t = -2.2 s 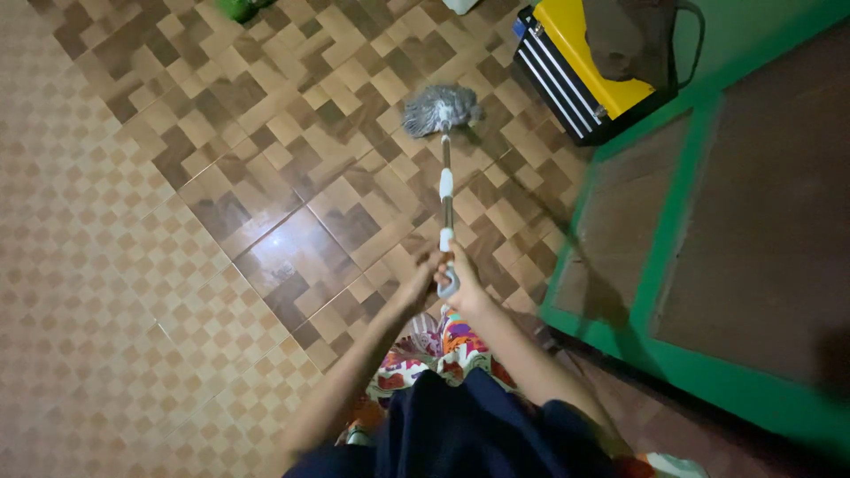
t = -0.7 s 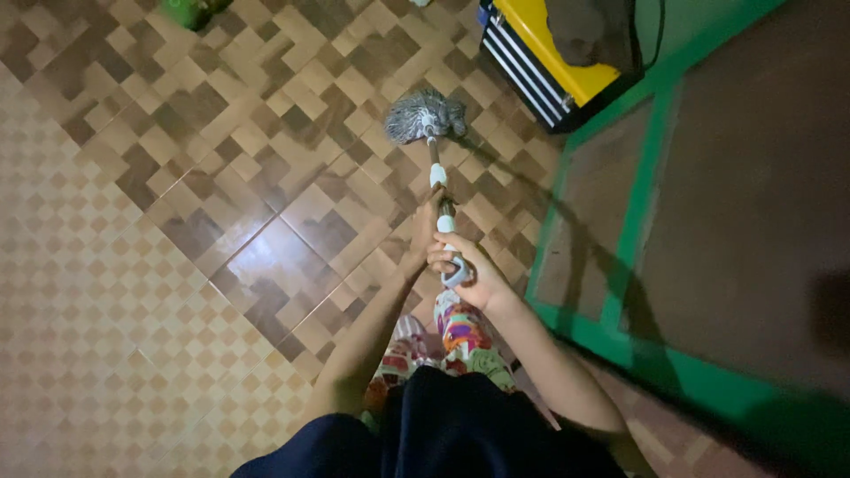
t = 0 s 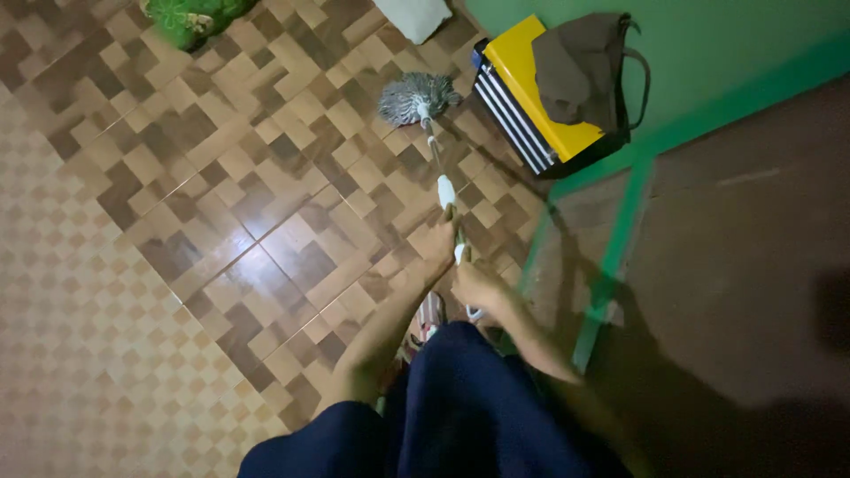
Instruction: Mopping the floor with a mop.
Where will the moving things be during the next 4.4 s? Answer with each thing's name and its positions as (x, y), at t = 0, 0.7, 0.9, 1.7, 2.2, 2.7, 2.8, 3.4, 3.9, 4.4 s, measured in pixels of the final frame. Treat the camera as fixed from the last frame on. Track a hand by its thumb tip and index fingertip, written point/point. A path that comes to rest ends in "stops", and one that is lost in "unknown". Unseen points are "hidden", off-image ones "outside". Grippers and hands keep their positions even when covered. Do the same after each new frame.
grey string mop with metal and white handle: (446, 191) (440, 165) (430, 219) (414, 222) (403, 289) (429, 206) (431, 190) (433, 287) (429, 298) (418, 356)
left hand: (453, 229)/(456, 213) (443, 227)/(448, 205) (428, 266)/(447, 255) (423, 268)/(434, 269) (409, 373)/(405, 340) (433, 265)/(441, 263) (435, 245)/(442, 242) (424, 363)/(432, 358) (420, 361)/(429, 358) (424, 425)/(428, 415)
right hand: (456, 278)/(464, 248) (443, 227)/(442, 226) (441, 300)/(446, 271) (416, 284)/(411, 291) (403, 385)/(410, 353) (436, 274)/(436, 260) (439, 255)/(439, 242) (430, 372)/(436, 349) (418, 376)/(422, 355) (409, 451)/(418, 428)

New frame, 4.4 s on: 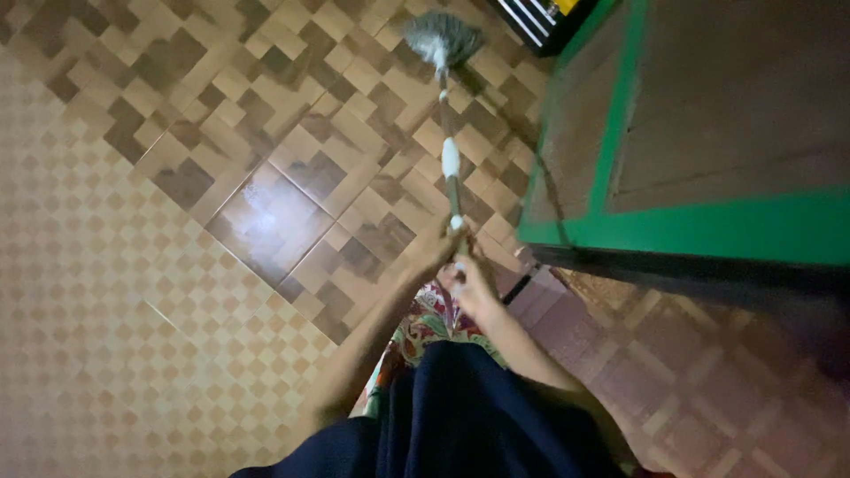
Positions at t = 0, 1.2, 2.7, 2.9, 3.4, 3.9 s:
grey string mop with metal and white handle: (450, 158) (463, 226) (448, 186) (445, 181) (463, 275) (429, 233)
left hand: (465, 227)/(467, 225) (506, 293)/(508, 285) (475, 226)/(485, 236) (470, 216)/(482, 227) (509, 321)/(524, 315) (465, 265)/(479, 260)
right hand: (454, 252)/(460, 235) (516, 340)/(512, 289) (481, 255)/(478, 224) (470, 242)/(463, 226) (525, 349)/(504, 304) (483, 296)/(470, 271)

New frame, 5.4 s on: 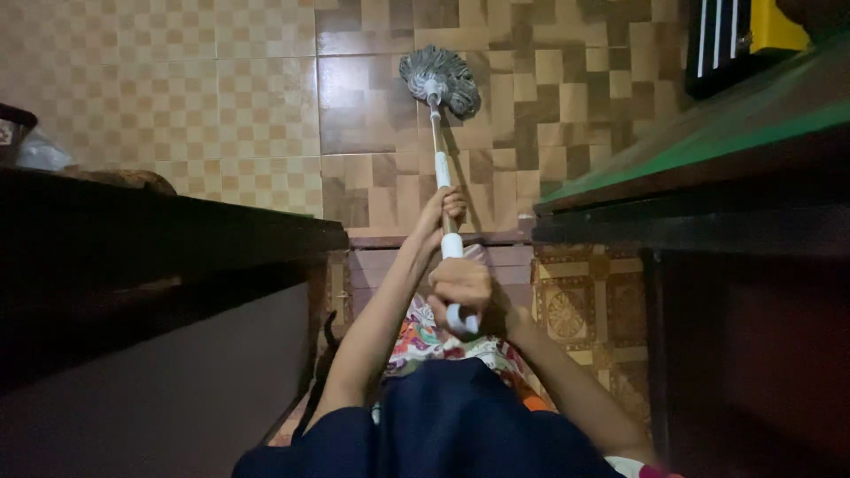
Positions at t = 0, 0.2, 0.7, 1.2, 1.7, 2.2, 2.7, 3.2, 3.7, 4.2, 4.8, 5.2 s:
grey string mop with metal and white handle: (442, 170) (444, 141) (429, 62) (416, 156) (405, 70) (398, 131) (365, 124) (347, 128) (316, 170) (267, 67) (314, 195) (318, 237)
left hand: (452, 185)/(452, 190) (458, 155)/(461, 160) (439, 124)/(430, 101) (441, 181)/(432, 168) (422, 96)/(419, 80) (432, 165)/(423, 146) (389, 144)/(391, 132) (383, 152)/(381, 146) (358, 180)/(358, 169) (306, 84)/(303, 74) (380, 202)/(376, 189) (355, 221)/(359, 220)
right hand: (436, 297)/(448, 296) (446, 247)/(453, 250) (420, 157)/(421, 150) (433, 292)/(432, 280) (421, 163)/(422, 159) (442, 226)/(437, 221) (403, 229)/(395, 224) (405, 229)/(392, 221) (373, 284)/(367, 271) (317, 138)/(311, 136) (382, 272)/(392, 255) (367, 338)/(367, 339)

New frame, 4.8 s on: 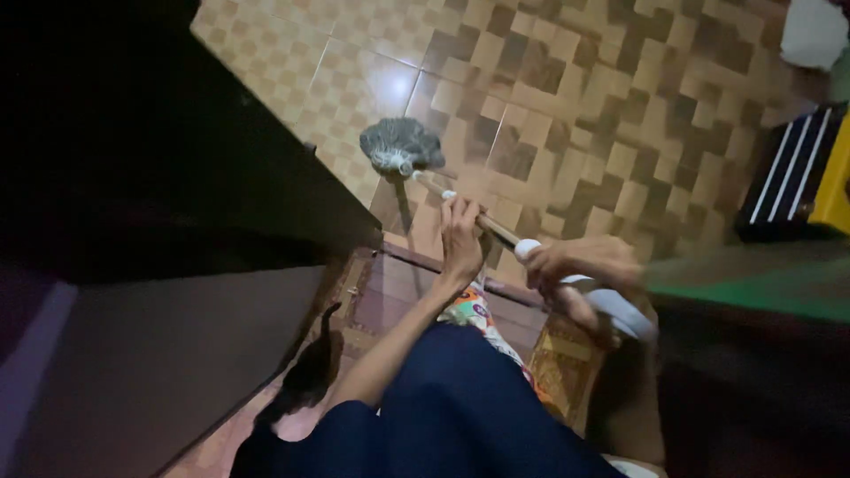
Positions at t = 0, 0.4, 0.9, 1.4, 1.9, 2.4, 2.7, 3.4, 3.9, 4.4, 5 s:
grey string mop with metal and white handle: (452, 198) (422, 233) (447, 250) (519, 332) (507, 223) (521, 306) (530, 324) (512, 301) (460, 333) (397, 400) (482, 392)
left hand: (481, 223)/(481, 209) (442, 229)/(444, 229) (457, 245)/(469, 247) (531, 323)/(537, 324) (504, 218)/(513, 223) (551, 317)/(565, 314) (569, 323)/(575, 324) (535, 306)/(530, 304) (491, 327)/(495, 321) (444, 396)/(439, 392) (501, 390)/(504, 386)
right hand: (549, 296)/(546, 283) (459, 345)/(462, 346) (492, 384)/(499, 380) outside (521, 345)/(520, 342) (634, 466)/(607, 458) outside (555, 435)/(542, 432) outside outside outside

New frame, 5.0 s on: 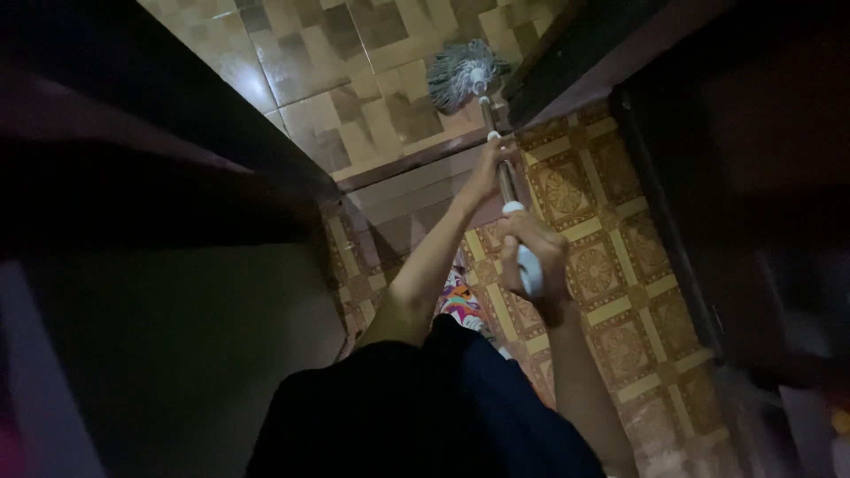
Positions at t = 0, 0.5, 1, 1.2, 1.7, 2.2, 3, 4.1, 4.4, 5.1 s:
grey string mop with metal and white handle: (495, 141) (503, 154) (538, 65) (566, 35) (587, 44) (572, 84) (670, 286) (742, 342) (703, 304) (722, 453)
left hand: (516, 164)/(516, 157) (515, 187)/(517, 177) (526, 102)/(529, 95) (551, 71)/(553, 71) (564, 85)/(570, 70) (547, 125)/(552, 99) (629, 260)/(632, 236) (689, 315)/(691, 309) (664, 302)/(669, 289) (665, 408)/(671, 412)
right hand: (512, 236)/(505, 231) (535, 261)/(524, 270) (563, 149)/(561, 151) (621, 104)/(614, 109) (673, 94)/(667, 97) (627, 181)/(627, 179) (809, 470)/(786, 477) outside/(841, 453) (730, 408)/(729, 408) outside

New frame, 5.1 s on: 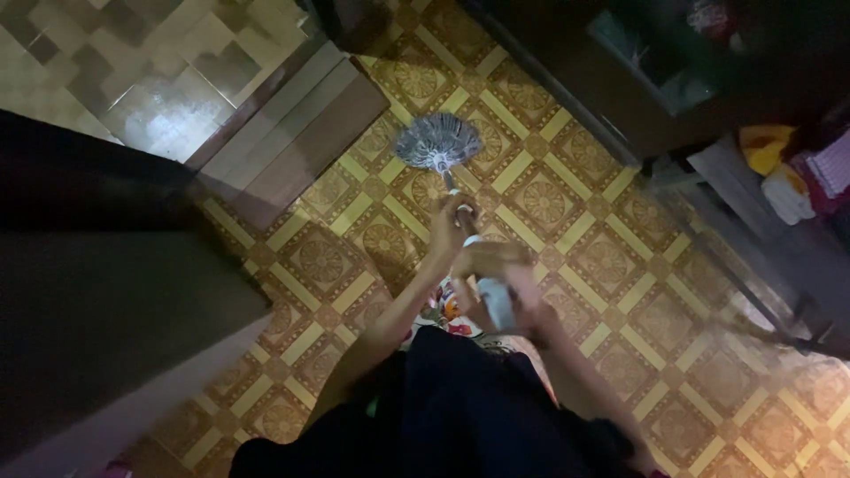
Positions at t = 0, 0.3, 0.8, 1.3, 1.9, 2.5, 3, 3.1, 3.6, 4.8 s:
grey string mop with metal and white handle: (458, 202) (462, 184) (481, 82) (474, 68) (462, 180) (465, 130) (517, 210) (549, 257) (574, 238) (663, 283)
left hand: (467, 207)/(474, 207) (464, 179)/(466, 165) (495, 115)/(494, 108) (483, 114)/(480, 91) (476, 204)/(477, 196) (476, 188)/(470, 154) (517, 205)/(519, 196) (532, 234)/(546, 235) (551, 219)/(551, 211) (639, 295)/(633, 275)
right hand: (458, 278)/(464, 284) (456, 247)/(469, 255) (520, 134)/(522, 148) (499, 141)/(496, 137) (478, 285)/(466, 274) (468, 218)/(464, 215) (554, 331)/(554, 327) (594, 377)/(591, 375) (621, 340)/(622, 336) (742, 398)/(741, 392)

